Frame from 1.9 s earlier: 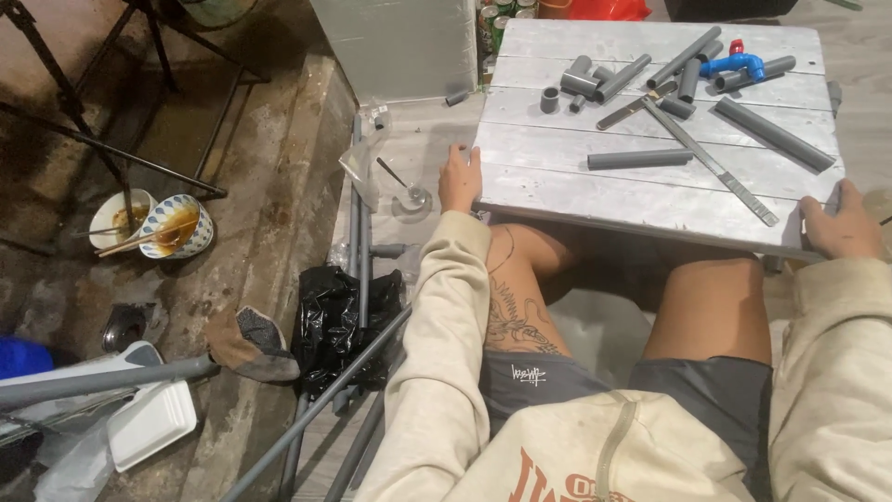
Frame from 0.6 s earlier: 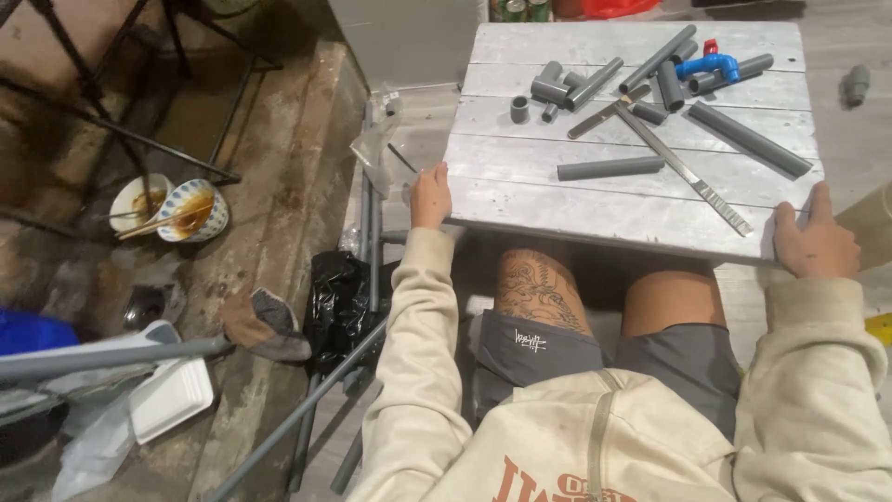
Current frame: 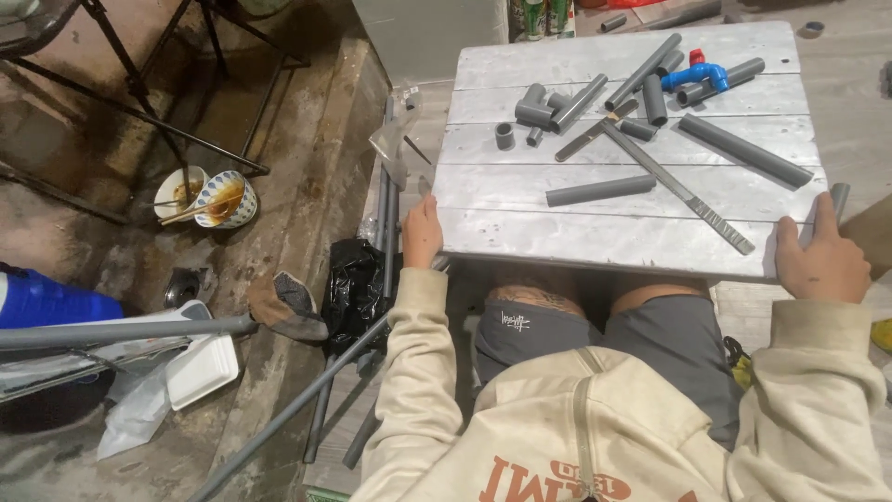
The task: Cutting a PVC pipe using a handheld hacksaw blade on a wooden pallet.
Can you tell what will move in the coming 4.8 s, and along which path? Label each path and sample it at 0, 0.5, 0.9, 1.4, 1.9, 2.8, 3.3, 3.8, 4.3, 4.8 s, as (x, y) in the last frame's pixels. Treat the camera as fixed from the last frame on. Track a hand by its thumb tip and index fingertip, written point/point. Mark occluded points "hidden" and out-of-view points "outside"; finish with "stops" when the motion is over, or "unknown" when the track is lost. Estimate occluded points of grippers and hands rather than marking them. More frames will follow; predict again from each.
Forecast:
white wooden pallet table: (627, 151) (622, 143) (623, 140) (625, 132) (625, 133) (626, 130) (627, 137) (635, 124) stops
long hacksaw blade with taped handle: (676, 187) (676, 187) (676, 187) (676, 187) (676, 187) (676, 187) (676, 187) (676, 167) (675, 166) (683, 161)
left hand: (431, 201)/(434, 200) (428, 209)/(429, 203) (428, 207)/(429, 201) (426, 210)/(427, 205) (423, 208)/(425, 206) (420, 209)/(421, 206) (421, 210)/(422, 210) (530, 189)/(529, 170) (602, 203)/(604, 182) (597, 198)/(596, 179)
right hand: (787, 225)/(829, 198) (785, 224)/(827, 192) (778, 229)/(818, 195) (781, 228)/(815, 193) (783, 225)/(817, 188) (791, 222)/(823, 184) (781, 230)/(812, 190) (710, 207)/(712, 185) (709, 207)/(713, 187) (725, 203)/(733, 183)

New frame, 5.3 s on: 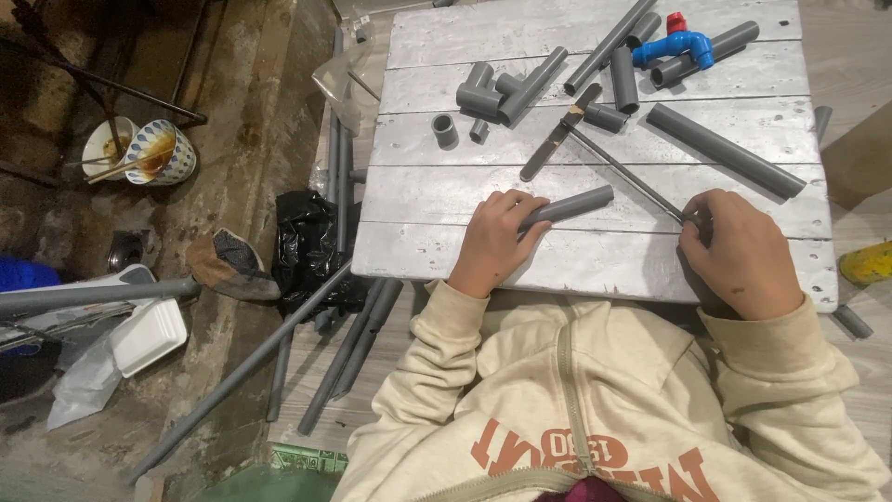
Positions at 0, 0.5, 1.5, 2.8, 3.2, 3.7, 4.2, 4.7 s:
long hacksaw blade with taped handle: (644, 185) (704, 136) (746, 132) (672, 150) stops
left hand: (547, 224)/(546, 203) (546, 225)/(544, 205) (543, 228)/(546, 208) (472, 185)/(485, 172) (498, 207)/(504, 196) (508, 246)/(512, 212) (500, 240)/(506, 212) (497, 240)/(505, 212)
right hand: (693, 230)/(698, 212) (728, 232)/(738, 206) (733, 230)/(755, 205) (691, 246)/(709, 216) stops

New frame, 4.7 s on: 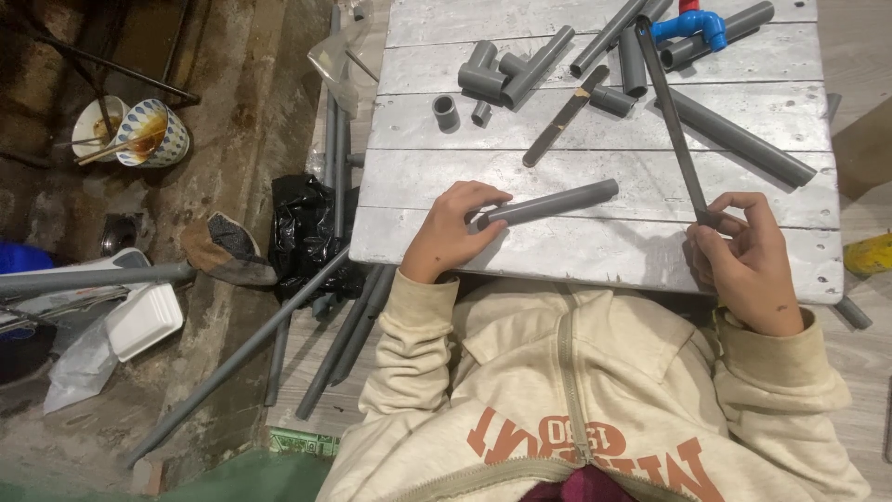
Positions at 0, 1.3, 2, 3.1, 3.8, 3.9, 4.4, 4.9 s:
left hand: (500, 227)/(509, 199) (513, 222)/(513, 202) (512, 216)/(512, 201) (502, 221)/(513, 197) (503, 217)/(512, 194) (506, 219)/(511, 193) (507, 210)/(511, 194) (508, 212)/(512, 199)

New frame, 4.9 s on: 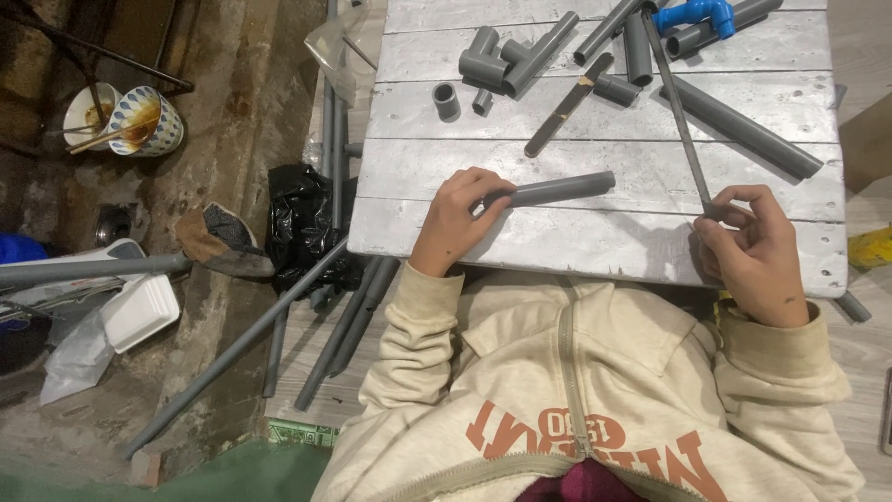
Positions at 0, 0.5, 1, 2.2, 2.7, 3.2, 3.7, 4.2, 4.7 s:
shorter gray PVC pipe: (546, 191) (546, 194) (545, 190) (545, 169) (535, 185) stops
left hand: (508, 205)/(512, 191) (505, 206)/(514, 197) (509, 210)/(514, 199) (580, 192)/(587, 167) (560, 187)/(585, 163) (568, 190)/(572, 175) (566, 195)/(569, 184) (567, 194)/(575, 177) (563, 192)/(581, 180)

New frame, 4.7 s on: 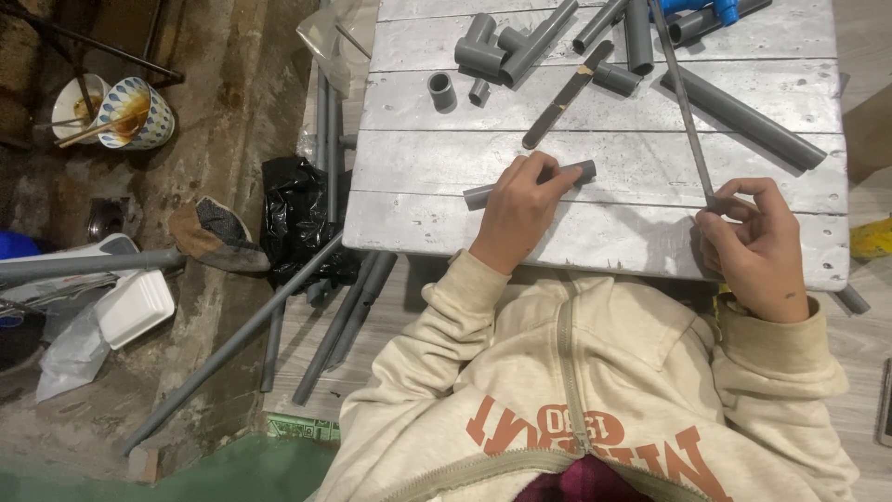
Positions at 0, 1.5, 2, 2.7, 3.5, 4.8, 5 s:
left hand: (560, 186)/(579, 173) (571, 184)/(574, 175) (573, 192)/(577, 174) (578, 188)/(576, 183) (568, 187)/(584, 159) stops

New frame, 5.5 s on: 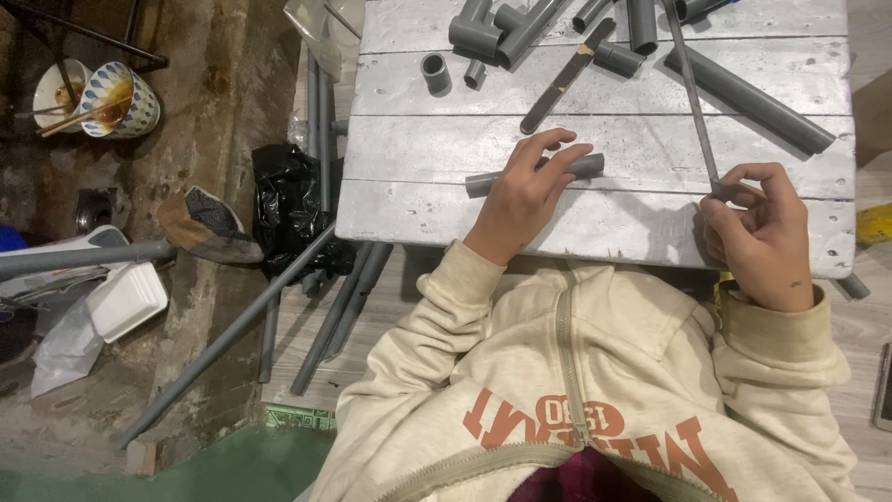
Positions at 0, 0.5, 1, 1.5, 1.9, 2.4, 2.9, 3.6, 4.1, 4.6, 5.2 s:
long hacksaw blade with taped handle: (695, 109) (695, 109) (710, 106) (779, 89) (832, 76) outside (850, 63) (826, 81) (889, 119) (723, 218) (702, 185)
shorter gray PVC pipe: (534, 176) (534, 175) (531, 172) (513, 161) (486, 156) (474, 159) stops
longer gray PVC pipe: (748, 99) (748, 99) (748, 99) (748, 99) (748, 99) (756, 107) (744, 116) (734, 130) (709, 172) (640, 207) (605, 205)
left hand: (569, 179)/(588, 147) (572, 175)/(586, 148) (567, 177)/(581, 153) (544, 170)/(557, 158) (526, 170)/(528, 144) (503, 163)/(503, 137) (491, 161)/(491, 135) (537, 181)/(542, 166) (552, 184)/(558, 164) (601, 206)/(597, 185) (590, 213)/(585, 190)
right hand: (707, 211)/(727, 184) (707, 209)/(726, 184) (716, 209)/(743, 169) outside/(856, 222) (860, 166)/(865, 178) (822, 157)/(847, 151) (790, 171)/(826, 156) (777, 182)/(810, 165) (770, 211)/(826, 238) (690, 228)/(738, 247) (687, 222)/(740, 237)

